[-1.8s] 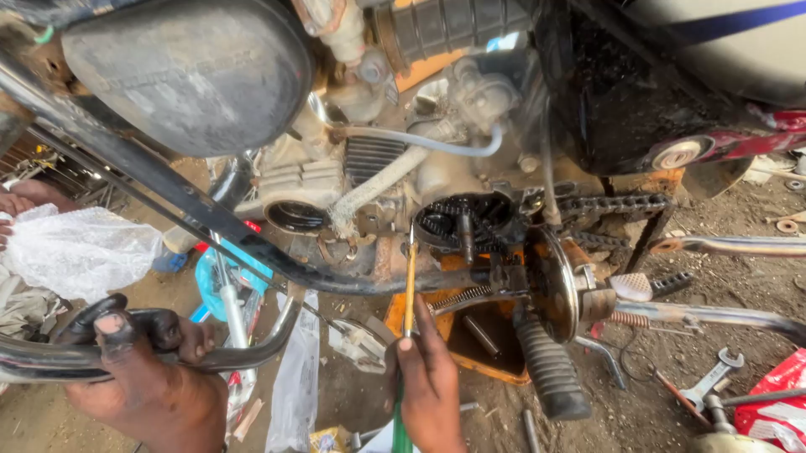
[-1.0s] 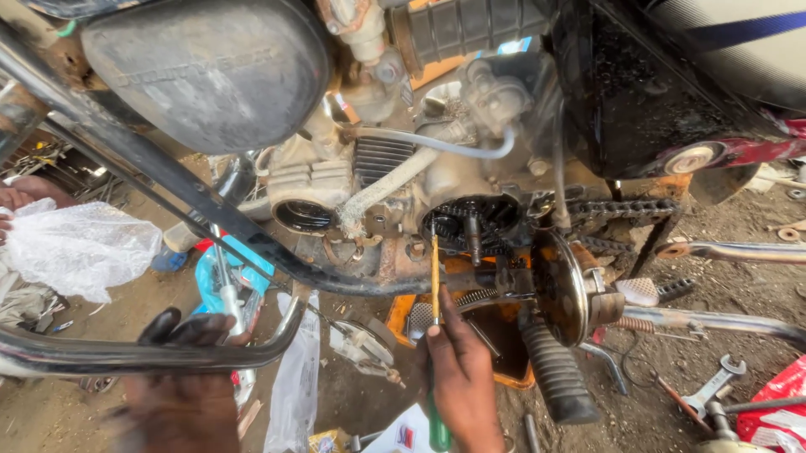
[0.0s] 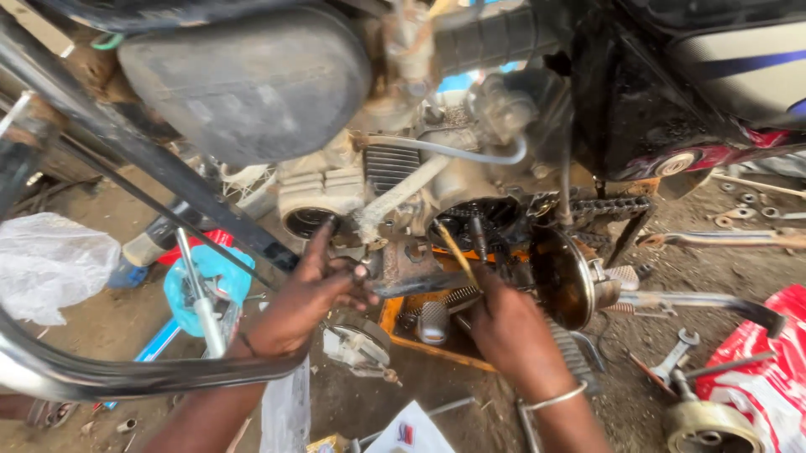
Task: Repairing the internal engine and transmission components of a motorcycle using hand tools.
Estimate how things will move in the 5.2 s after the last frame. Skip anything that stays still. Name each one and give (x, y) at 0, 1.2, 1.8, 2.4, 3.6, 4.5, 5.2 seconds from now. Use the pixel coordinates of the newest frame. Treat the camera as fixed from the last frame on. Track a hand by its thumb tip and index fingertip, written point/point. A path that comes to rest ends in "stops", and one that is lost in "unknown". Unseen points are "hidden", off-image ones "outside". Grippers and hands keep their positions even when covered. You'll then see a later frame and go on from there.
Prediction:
green-handled screwdriver with yellow shaft: (475, 281) (466, 216) (488, 304) (484, 278) (505, 295) hidden hidden
left hand: (359, 271)/(328, 222) (309, 241)/(347, 241) (215, 314)/(273, 291) (449, 269)/(465, 262) (446, 232)/(473, 224) (522, 246)/(528, 246) (519, 246)/(511, 267)
right hand: (484, 301)/(479, 265) (467, 228)/(500, 227) (472, 291)/(473, 287) (477, 249)/(493, 213) (485, 265)/(484, 252) outside unknown

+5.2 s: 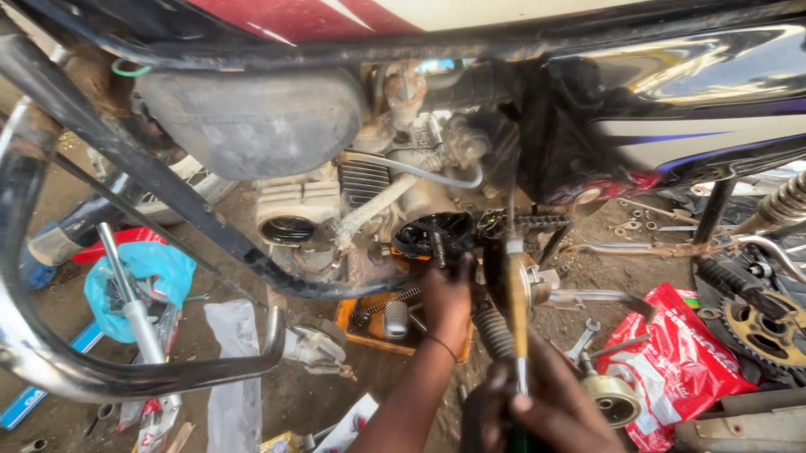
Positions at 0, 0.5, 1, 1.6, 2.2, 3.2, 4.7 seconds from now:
green-handled screwdriver with yellow shaft: hidden (459, 388) (447, 351) (410, 409) (414, 440) (427, 368) (432, 349)
left hand: (471, 261)/(463, 278) (444, 367)/(447, 345) (276, 452)/(284, 429) (392, 354)/(411, 354) (365, 376)/(378, 377) (408, 314)/(410, 302) (424, 291)/(429, 288)

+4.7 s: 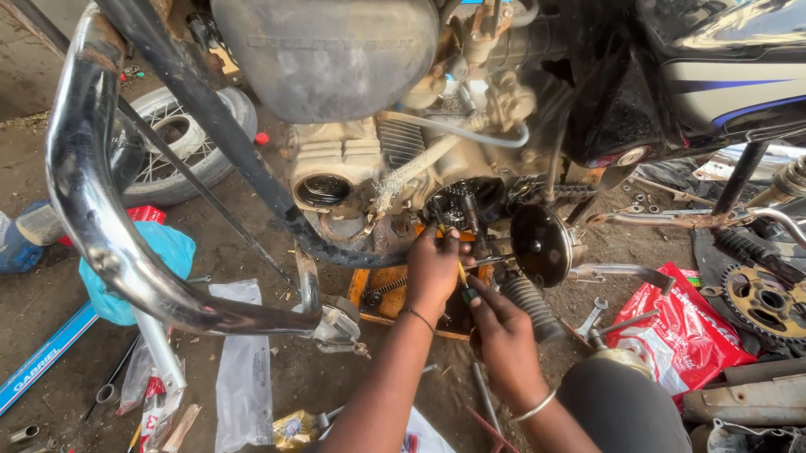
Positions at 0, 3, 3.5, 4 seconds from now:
green-handled screwdriver with yellow shaft: (466, 286) hidden hidden (466, 400)
left hand: (456, 230)/(460, 230) (31, 416)/(49, 409) unknown

